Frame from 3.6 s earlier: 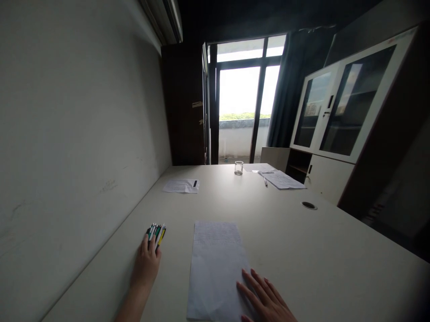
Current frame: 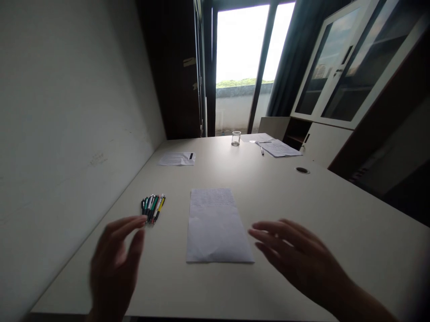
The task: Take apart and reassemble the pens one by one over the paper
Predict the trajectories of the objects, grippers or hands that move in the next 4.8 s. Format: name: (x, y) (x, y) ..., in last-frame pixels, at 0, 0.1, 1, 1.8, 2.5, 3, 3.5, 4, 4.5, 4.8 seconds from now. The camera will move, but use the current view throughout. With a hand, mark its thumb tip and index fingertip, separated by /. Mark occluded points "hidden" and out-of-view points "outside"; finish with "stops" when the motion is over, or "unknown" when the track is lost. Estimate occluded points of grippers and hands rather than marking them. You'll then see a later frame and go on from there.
right hand: (271, 252)/(260, 239) (245, 248)/(234, 236) unknown

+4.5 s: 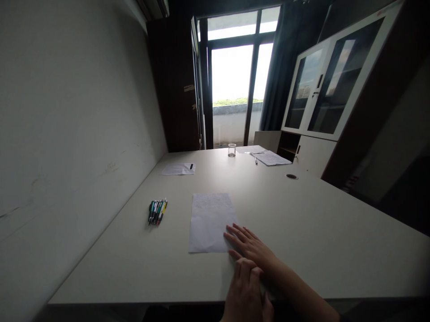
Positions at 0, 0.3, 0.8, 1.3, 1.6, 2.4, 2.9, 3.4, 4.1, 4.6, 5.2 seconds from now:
left hand: (263, 299)/(264, 271) (256, 295)/(258, 264) (251, 293)/(256, 271) (254, 297)/(255, 264) (251, 295)/(251, 260) (208, 245)/(212, 228) (206, 237)/(208, 214) (210, 232)/(211, 211) stops
right hand: (231, 252)/(224, 235) (231, 251)/(224, 235) (231, 252)/(224, 235) (232, 252)/(224, 235) (231, 252)/(224, 235) (231, 250)/(222, 232) (228, 233)/(222, 211) (216, 231)/(210, 209) unknown

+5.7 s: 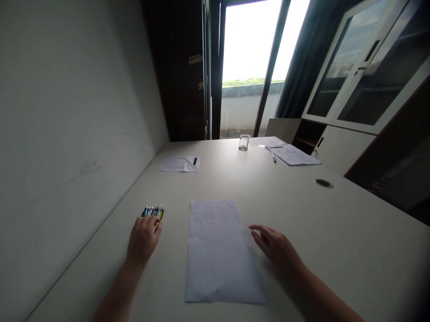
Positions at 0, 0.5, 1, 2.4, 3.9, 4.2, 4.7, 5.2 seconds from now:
white pen: hidden hidden hidden (153, 218) (201, 229) (208, 231) (215, 230) (217, 229)
left hand: (161, 223)/(161, 224) (147, 224)/(146, 226) (155, 225)/(150, 229) (159, 226)/(152, 235) (215, 232)/(211, 230) (213, 233)/(213, 230) (209, 231)/(208, 228) (211, 233)/(211, 229)
right hand: (253, 233)/(250, 230) (257, 231)/(253, 227) (257, 231)/(252, 224) (254, 236)/(246, 228) (222, 232)/(220, 230) (227, 232)/(225, 234) (231, 231)/(230, 233) (232, 230)/(230, 231)

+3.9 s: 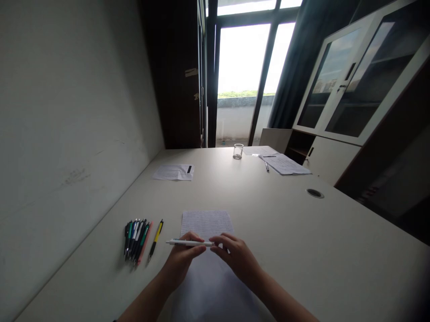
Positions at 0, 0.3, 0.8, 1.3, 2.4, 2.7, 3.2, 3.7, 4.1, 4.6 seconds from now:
white pen: (190, 243) (197, 245) (205, 244) (208, 244) (209, 243) (209, 244) (209, 243) (208, 244) (208, 244) (207, 249)
right hand: (212, 247)/(210, 245) (217, 247)/(215, 249) (222, 245)/(221, 247) (223, 245)/(222, 245) (223, 244)/(222, 244) (224, 243)/(220, 245) (223, 245)/(220, 240) (222, 245)/(220, 244) (222, 245)/(220, 243) (221, 250)/(219, 251)

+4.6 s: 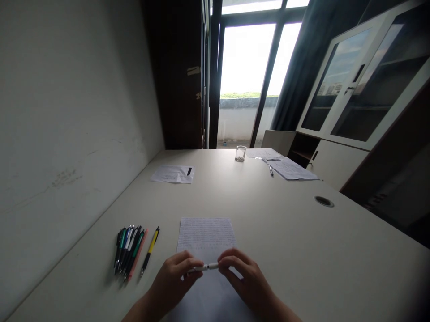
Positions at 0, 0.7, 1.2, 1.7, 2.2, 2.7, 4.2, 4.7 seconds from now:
white pen: (206, 267) (206, 264) (206, 264) (202, 262) (200, 258) (198, 257) (183, 238) (180, 238)
white pen barrel section: hidden hidden hidden (218, 260) (221, 256) (228, 251) (208, 262) (188, 273)
left hand: (200, 273)/(204, 268) (198, 268)/(202, 266) (198, 268)/(202, 269) (197, 266)/(200, 264) (195, 263)/(205, 257) (193, 261)/(203, 257) (178, 245)/(187, 238) (176, 244)/(185, 236)
right hand: (222, 268)/(220, 271) (220, 269)/(219, 261) (221, 267)/(219, 264) (225, 262)/(222, 262) (228, 259)/(224, 257) (232, 254)/(230, 250) (210, 274)/(206, 275) (189, 279)/(189, 283)

